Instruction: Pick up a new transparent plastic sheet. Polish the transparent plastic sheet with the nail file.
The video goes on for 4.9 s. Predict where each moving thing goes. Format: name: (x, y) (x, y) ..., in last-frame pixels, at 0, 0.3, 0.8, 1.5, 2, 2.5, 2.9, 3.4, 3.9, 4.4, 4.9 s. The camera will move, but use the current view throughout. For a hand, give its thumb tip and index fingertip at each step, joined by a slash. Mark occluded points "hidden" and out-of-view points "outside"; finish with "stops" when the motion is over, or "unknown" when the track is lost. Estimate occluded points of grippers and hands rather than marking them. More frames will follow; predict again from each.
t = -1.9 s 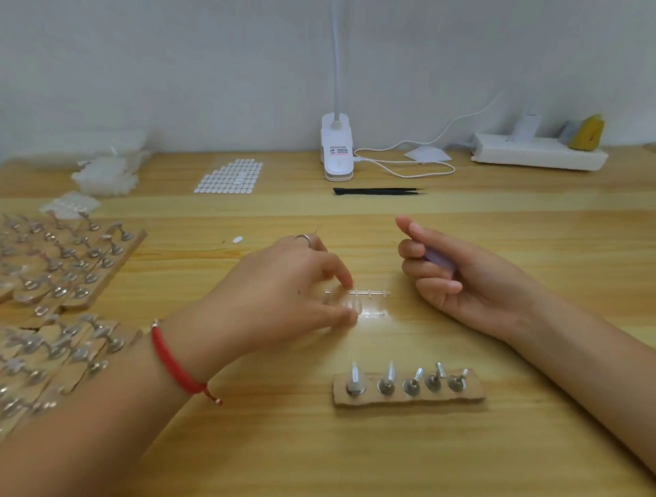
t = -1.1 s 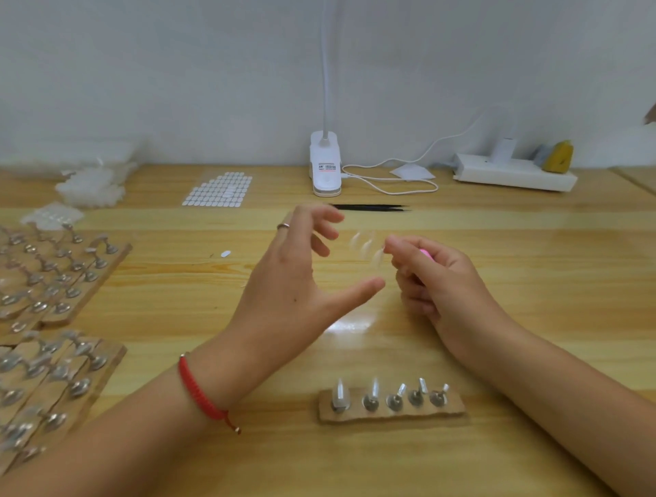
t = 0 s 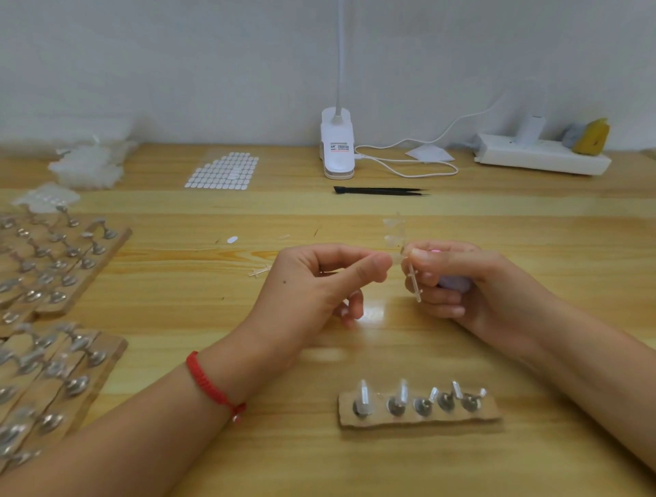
purple and pink nail buffer: (454, 282) (450, 282) (434, 268) (426, 255) (397, 253) (386, 260) (380, 257) (383, 258) (376, 267) (375, 268) (379, 263)
clear plastic strip of nail tips: (404, 256) (408, 261) (389, 295) (353, 292) stops
clear plastic nail tip: (393, 260) (396, 261) (378, 243) (392, 252) (379, 242) (376, 241) (373, 239) (373, 247) stops
left hand: (394, 261)/(395, 270) (396, 260)/(396, 275) (383, 241)/(370, 258) (391, 252)/(386, 262) (380, 240)/(379, 262) (375, 237)/(375, 250) (371, 232)/(375, 247) (367, 240)/(373, 255) (362, 239)/(368, 254) (363, 241)/(369, 255) (367, 242)/(372, 260)
right hand: (409, 260)/(424, 275) (402, 259)/(423, 281) (387, 274)/(392, 279) (422, 245)/(394, 233) (405, 247)/(378, 220) (397, 254)/(370, 232) (392, 255)/(370, 233) (392, 259)/(371, 240) (390, 261)/(367, 243) (390, 261)/(369, 242) (391, 256)/(370, 240)

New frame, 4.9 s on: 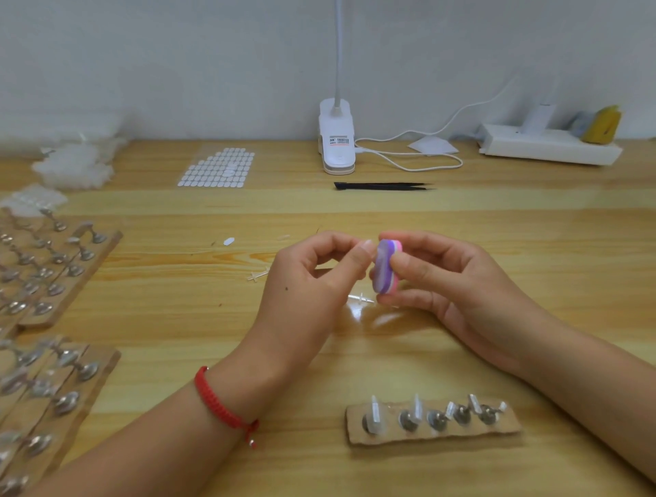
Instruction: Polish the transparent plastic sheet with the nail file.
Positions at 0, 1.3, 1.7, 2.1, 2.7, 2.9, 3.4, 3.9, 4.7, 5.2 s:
purple and pink nail buffer: (386, 266) (390, 263) (382, 277) (397, 277) (392, 264) (381, 271) (385, 264) (385, 266) (394, 253) (397, 249)
left hand: (374, 244)/(379, 263) (371, 241)/(376, 260) (363, 236)/(374, 254) (373, 239)/(376, 260) (374, 246)/(378, 267) (367, 240)/(372, 261) (376, 245)/(376, 268) (375, 246)/(379, 264) (377, 245)/(379, 264) (380, 248)/(384, 267)
right hand: (400, 258)/(377, 241) (402, 260)/(377, 243) (387, 273)/(365, 252) (390, 284)/(393, 260) (405, 263)/(381, 239) (396, 265)/(370, 244) (401, 257)/(372, 240) (402, 258)/(377, 240) (407, 246)/(380, 232) (408, 245)/(380, 233)

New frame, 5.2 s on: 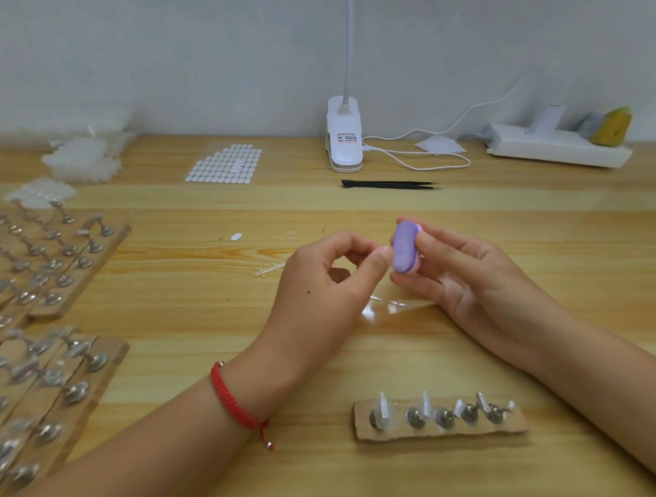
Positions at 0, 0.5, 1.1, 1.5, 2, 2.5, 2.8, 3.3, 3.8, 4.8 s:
purple and pink nail buffer: (406, 247) (405, 251) (399, 255) (399, 256) (397, 259) (400, 255) (400, 257) (402, 254) (398, 261) (396, 261)
clear plastic nail tip: (393, 254) (390, 254) (379, 244) (388, 255) (383, 247) (387, 253) (382, 251) (390, 254) (386, 250) (383, 247)
left hand: (389, 246)/(393, 264) (388, 245)/(389, 264) (377, 236)/(378, 256) (384, 244)/(389, 261) (376, 236)/(382, 252) (381, 241)/(383, 263) (378, 240)/(380, 259) (385, 240)/(384, 260) (383, 240)/(385, 258) (379, 238)/(378, 257)
right hand: (417, 243)/(389, 230) (417, 241)/(387, 230) (412, 249)/(381, 234) (411, 252)/(382, 235) (412, 250)/(383, 233) (415, 249)/(386, 232) (415, 252)/(386, 232) (417, 250)/(388, 232) (413, 254)/(385, 233) (410, 255)/(384, 236)

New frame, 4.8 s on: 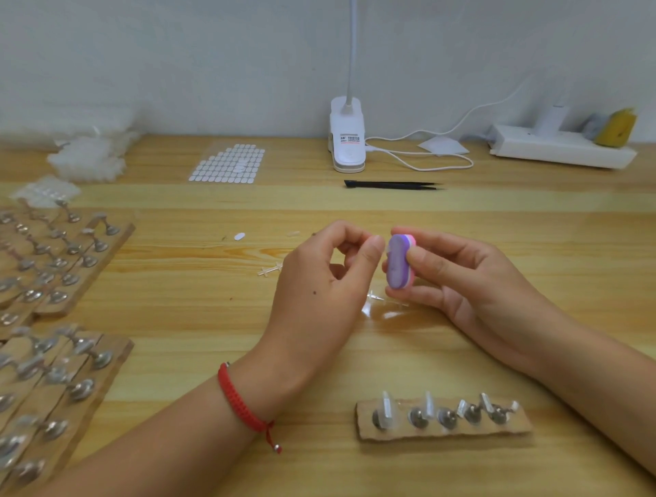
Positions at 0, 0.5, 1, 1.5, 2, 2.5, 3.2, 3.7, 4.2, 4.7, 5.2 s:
purple and pink nail buffer: (400, 261) (402, 258) (407, 249) (397, 262) (402, 255) (417, 237) (399, 263) (415, 243) (420, 242) (407, 271) (405, 273)
clear plastic nail tip: (386, 247) (390, 250) (392, 252) (390, 247) (390, 249) (386, 246) (387, 249) (381, 245) (388, 252) (390, 248) (375, 232)
left hand: (382, 238)/(381, 257) (385, 239)/(384, 261) (392, 244)/(395, 265) (383, 236)/(389, 256) (386, 237)/(385, 260) (382, 235)/(378, 263) (384, 237)/(390, 262) (379, 231)/(382, 259) (389, 240)/(386, 268) (385, 233)/(376, 265) (373, 228)/(366, 255)
right hand: (414, 255)/(387, 236) (416, 250)/(390, 234) (423, 245)/(398, 231) (416, 261)/(403, 239) (425, 257)/(408, 236) (437, 241)/(425, 225) (417, 270)/(420, 250) (438, 245)/(440, 234) (432, 234)/(421, 220) (418, 265)/(390, 243) (423, 260)/(393, 242)

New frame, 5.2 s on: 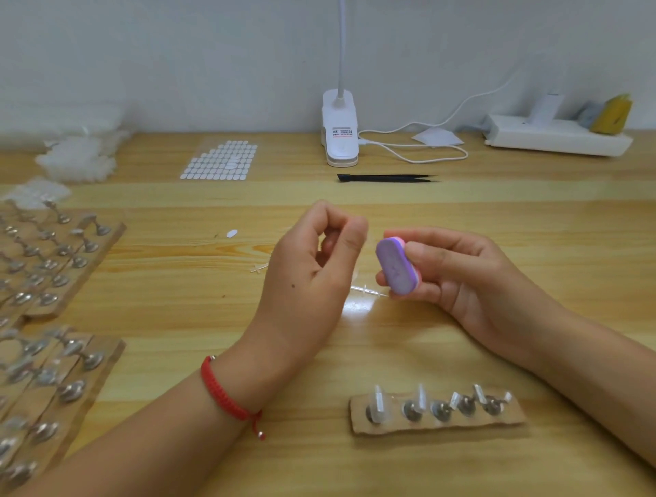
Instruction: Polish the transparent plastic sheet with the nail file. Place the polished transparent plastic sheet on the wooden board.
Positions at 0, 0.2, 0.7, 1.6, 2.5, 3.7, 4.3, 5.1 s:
purple and pink nail buffer: (397, 265) (398, 255) (394, 263) (397, 236) (383, 249) (409, 238) (444, 238) (527, 327)
clear plastic nail tip: (366, 225) (390, 240) (383, 236) (379, 233) (371, 231) (390, 246) (405, 250) (459, 305)
left hand: (364, 221)/(357, 249) (384, 234)/(373, 261) (377, 222)/(363, 252) (375, 223)/(378, 240) (372, 221)/(371, 243) (385, 234)/(385, 257) (411, 240)/(410, 259) (480, 330)/(485, 289)
right hand: (414, 252)/(384, 235) (409, 246)/(386, 228) (405, 252)/(371, 236) (418, 240)/(401, 215) (404, 248)/(396, 211) (418, 232)/(400, 214) (439, 220)/(424, 209) (471, 315)/(491, 333)

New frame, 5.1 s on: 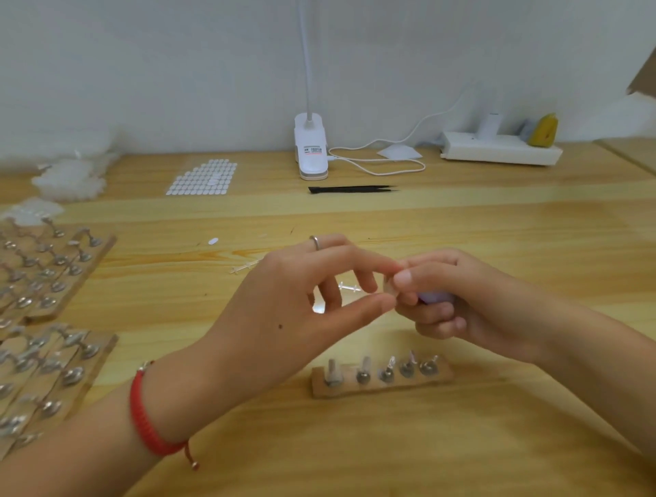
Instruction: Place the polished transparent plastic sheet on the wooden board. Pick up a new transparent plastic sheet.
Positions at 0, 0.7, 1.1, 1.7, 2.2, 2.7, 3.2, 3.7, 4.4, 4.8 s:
purple and pink nail buffer: (435, 296) (444, 277) (444, 278) (444, 279) (443, 281) (445, 276) (443, 275) (416, 272) (426, 270) (417, 268)
clear plastic strip of nail tips: (348, 287) (348, 287) (348, 287) (348, 287) (348, 287) (348, 287) (332, 277) (395, 291) (386, 272) (375, 275)
clear plastic nail tip: (391, 285) (393, 358) stops
left hand: (398, 299)/(404, 269) (407, 380)/(411, 353) (409, 379)/(409, 353) (409, 378)/(408, 354) (411, 380)/(391, 354) (340, 266)/(344, 238) (328, 275)/(332, 263) (387, 287)/(388, 281) (371, 264)/(366, 276) (371, 263)/(360, 275)
right hand: (394, 289)/(412, 304) (413, 249)/(405, 256) (411, 252)/(406, 259) (410, 252)/(405, 260) (409, 257)/(404, 262) (408, 251)/(412, 257) (402, 252)/(411, 257) (377, 284)/(359, 276) (389, 262)/(377, 267) (374, 270)/(369, 277)

